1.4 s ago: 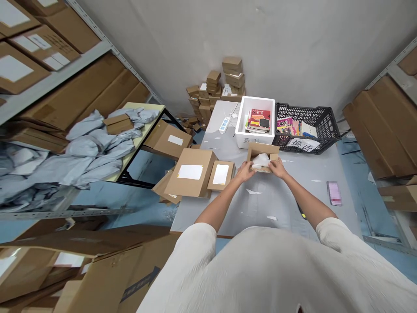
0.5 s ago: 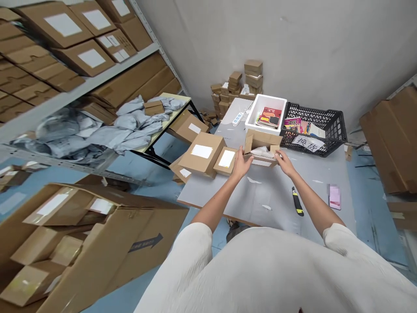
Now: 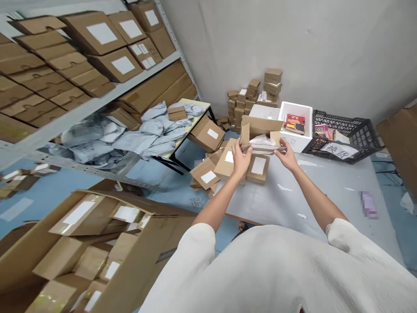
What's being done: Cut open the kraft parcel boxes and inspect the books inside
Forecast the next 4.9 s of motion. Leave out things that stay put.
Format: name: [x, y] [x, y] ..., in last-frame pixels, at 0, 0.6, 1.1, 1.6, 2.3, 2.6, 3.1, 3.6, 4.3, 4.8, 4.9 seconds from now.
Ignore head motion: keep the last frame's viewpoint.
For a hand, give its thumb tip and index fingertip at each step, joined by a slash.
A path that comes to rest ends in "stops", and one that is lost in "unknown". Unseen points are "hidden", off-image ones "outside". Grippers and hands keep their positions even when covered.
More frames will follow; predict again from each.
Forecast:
open kraft box with white padding: [261, 136] [202, 141] hidden hidden hidden hidden hidden hidden hidden hidden hidden
small kraft parcel with white label: [259, 167] [259, 167] [259, 167] [259, 167] [258, 167] [267, 172] [287, 184] [288, 189] [299, 187] stops
left hand: [250, 147]/[241, 137] [196, 156]/[185, 149] [205, 162]/[200, 153] [232, 160]/[233, 151] [268, 183]/[265, 171] [274, 192]/[274, 177] [279, 197]/[289, 189] [280, 185]/[278, 173] [287, 183]/[283, 177] [290, 186]/[284, 178] [290, 187]/[283, 177]
right hand: [273, 150]/[279, 137] [215, 145]/[224, 131] [229, 148]/[233, 141] [253, 155]/[255, 150] [281, 178]/[279, 174] [286, 180]/[283, 175] [298, 188]/[301, 180] [301, 190]/[304, 184] [313, 190]/[313, 187] [313, 193]/[314, 183] [313, 194]/[314, 183]

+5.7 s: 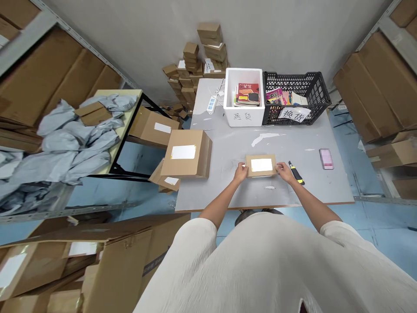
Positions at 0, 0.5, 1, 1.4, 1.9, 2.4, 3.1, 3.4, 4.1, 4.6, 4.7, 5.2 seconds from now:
small kraft parcel with white label: [261, 165] [262, 164] [263, 159] [263, 160] [252, 157] [241, 159] [268, 157] [256, 159] [258, 163] stops
left hand: [248, 166]/[245, 164] [250, 157]/[244, 150] [249, 164]/[247, 157] [252, 170]/[259, 163] [253, 156]/[251, 153] [235, 160]/[235, 155] [261, 163]/[265, 158] [259, 159]/[256, 155] [245, 167]/[245, 160] stops
right hand: [275, 167]/[276, 166] [273, 159]/[276, 152] [276, 163]/[276, 159] [275, 162]/[275, 157] [262, 159]/[259, 155] [250, 164]/[251, 154] [280, 159]/[279, 154] [267, 158]/[263, 157] [269, 166]/[270, 159] [292, 174]/[292, 169] [293, 176]/[295, 171] [293, 178]/[295, 170]

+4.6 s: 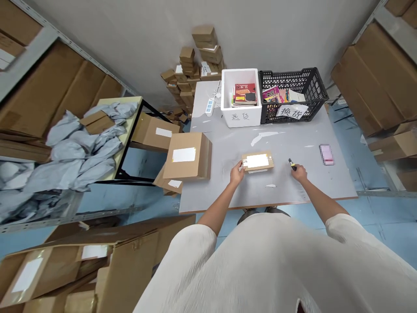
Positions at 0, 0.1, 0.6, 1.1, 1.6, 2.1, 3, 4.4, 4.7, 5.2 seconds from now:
black and yellow utility knife: [293, 166] [294, 166] [295, 170] [282, 154] [262, 158] [257, 160] [257, 159] [284, 159] [284, 160] [287, 165]
left hand: [245, 167]/[245, 160] [244, 167]/[244, 160] [244, 167]/[244, 160] [245, 166]/[244, 160] [247, 166]/[246, 158] [247, 167]/[246, 158] [246, 167]/[246, 159] [265, 169]/[267, 161] stops
right hand: [293, 171]/[293, 166] [294, 173]/[296, 167] [294, 175]/[296, 167] [280, 152]/[280, 152] [264, 159]/[262, 158] [258, 160]/[257, 161] [259, 161]/[259, 161] [285, 161]/[283, 162] [285, 162]/[283, 165] [280, 165]/[284, 168]

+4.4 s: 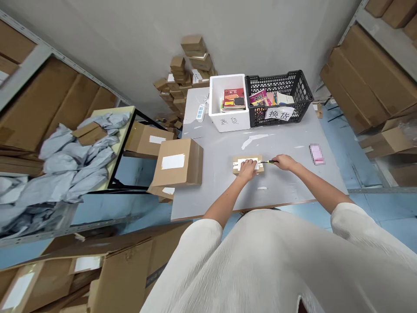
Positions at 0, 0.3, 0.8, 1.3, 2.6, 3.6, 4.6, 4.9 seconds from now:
black and yellow utility knife: [272, 162] [272, 163] [274, 167] [271, 165] [277, 168] [274, 165] [261, 157] [264, 162]
left hand: [255, 172]/[257, 164] [255, 172]/[256, 165] [253, 172]/[256, 165] [254, 172]/[257, 165] [255, 165]/[258, 157] [254, 163]/[259, 157] [248, 172]/[247, 163] [244, 169]/[247, 159]
right hand: [275, 163]/[273, 164] [275, 165]/[273, 167] [269, 167]/[274, 170] [269, 167]/[272, 169] [276, 165]/[275, 169] [275, 168]/[272, 163] [262, 161]/[261, 159] [264, 166]/[265, 165]

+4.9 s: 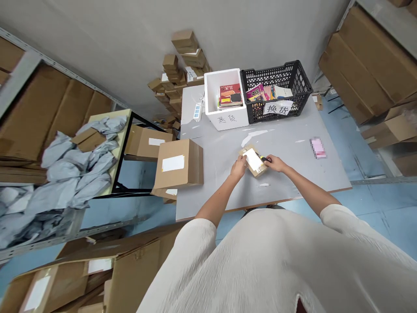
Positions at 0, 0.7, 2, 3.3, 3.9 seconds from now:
black and yellow utility knife: [265, 158] [268, 154] [274, 158] stops
left hand: [245, 167]/[247, 157] [262, 174]/[254, 154] [257, 173]/[258, 162] [256, 173]/[258, 163] [253, 164]/[256, 157]
right hand: [265, 162]/[266, 161] [264, 154]/[266, 153] [276, 161]/[274, 160] [274, 164]/[275, 166] [273, 161]/[273, 161]

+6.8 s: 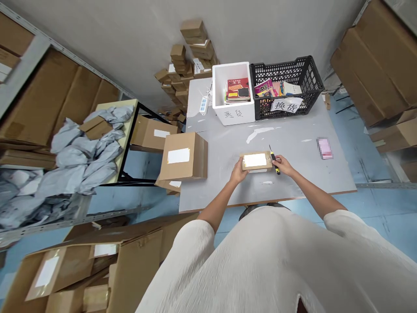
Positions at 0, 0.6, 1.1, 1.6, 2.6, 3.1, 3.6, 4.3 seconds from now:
black and yellow utility knife: [274, 162] [280, 160] [281, 160] [284, 154] [272, 149] [263, 157] stops
left hand: [248, 171]/[242, 157] [251, 165]/[243, 156] [250, 170]/[244, 159] [248, 157]/[245, 153] [251, 162]/[248, 151] stops
right hand: [270, 161]/[273, 159] [275, 158]/[279, 158] [277, 157]/[281, 157] [282, 147]/[285, 149] [275, 150]/[272, 150] [263, 157]/[260, 156] [263, 157]/[260, 156] [264, 155]/[264, 156]

